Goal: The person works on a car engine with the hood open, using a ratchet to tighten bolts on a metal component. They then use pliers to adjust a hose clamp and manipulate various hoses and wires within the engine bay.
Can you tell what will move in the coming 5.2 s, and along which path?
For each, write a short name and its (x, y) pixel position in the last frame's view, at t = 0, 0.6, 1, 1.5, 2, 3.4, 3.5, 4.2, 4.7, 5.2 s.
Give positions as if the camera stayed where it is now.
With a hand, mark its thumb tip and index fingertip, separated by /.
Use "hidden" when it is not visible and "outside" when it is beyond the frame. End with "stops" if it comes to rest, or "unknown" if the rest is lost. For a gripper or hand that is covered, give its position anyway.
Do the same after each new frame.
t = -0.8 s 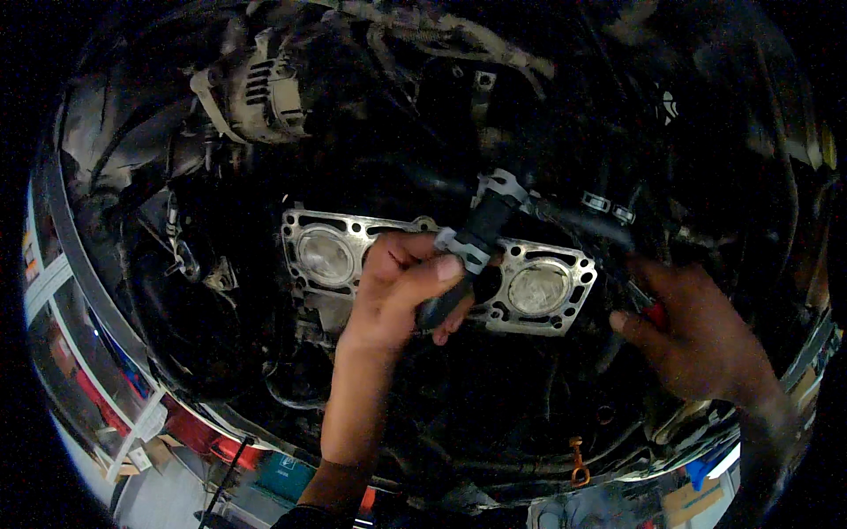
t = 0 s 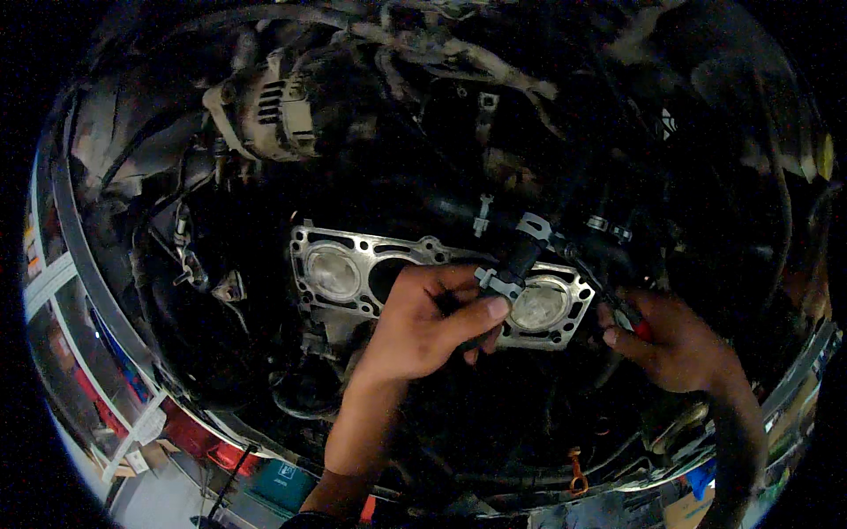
red-handled pliers: (614, 308) (699, 389) (648, 414) (731, 438) (776, 360) (759, 399) stops
black elbow hose with metal clamps: (503, 280) (606, 295) (606, 301) (606, 301) (606, 301) (619, 242) (612, 239) (606, 245) (702, 251) (669, 237)
left hand: (505, 308)/(502, 305) (567, 353)/(574, 320) (514, 266)/(497, 224) (497, 245)/(483, 207) (497, 248)/(480, 209) (506, 254)/(489, 212) stops
right hand: (613, 339)/(615, 317) (669, 406)/(678, 390) (626, 431)/(629, 422) (715, 454)/(735, 442) (769, 375)/(783, 369) (623, 223)/(609, 234) (610, 221)/(597, 234) (602, 232)/(591, 243) (717, 212)/(695, 228) (676, 208)/(656, 219)

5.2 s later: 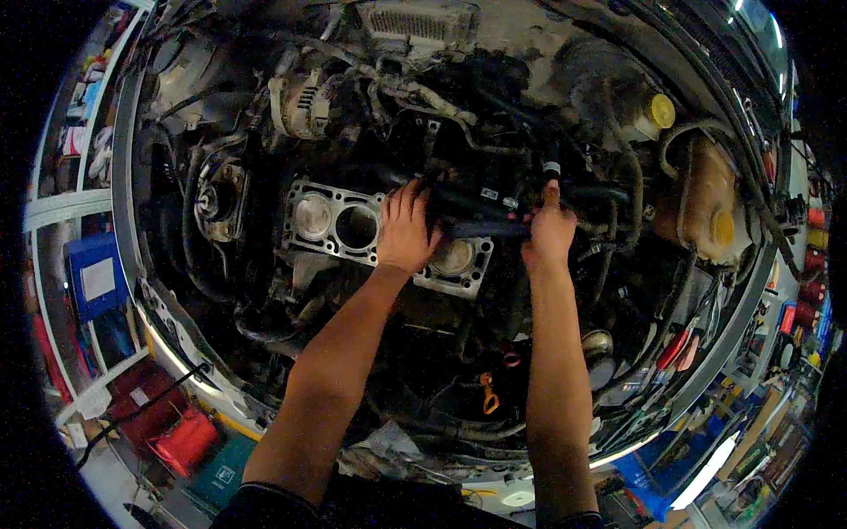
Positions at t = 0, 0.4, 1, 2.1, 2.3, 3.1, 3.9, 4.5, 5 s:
black elbow hose with metal clamps: (547, 201) (503, 228) (512, 210) (509, 233) stops
left hand: (435, 223)/(423, 189) (434, 225)/(423, 188) (494, 150)/(486, 122) (393, 188)/(378, 166) (393, 186)/(379, 166) (383, 221)/(366, 194) (357, 394)/(352, 381) (357, 389)/(350, 386) (364, 397)/(357, 393)
right hand: (552, 182)/(540, 195) (507, 211)/(495, 227) (532, 197)/(524, 216) (498, 245)/(486, 255) (505, 254)/(491, 261) (484, 468)/(500, 460) (477, 478)/(493, 472) (509, 447)/(522, 440) (500, 412)/(510, 409)

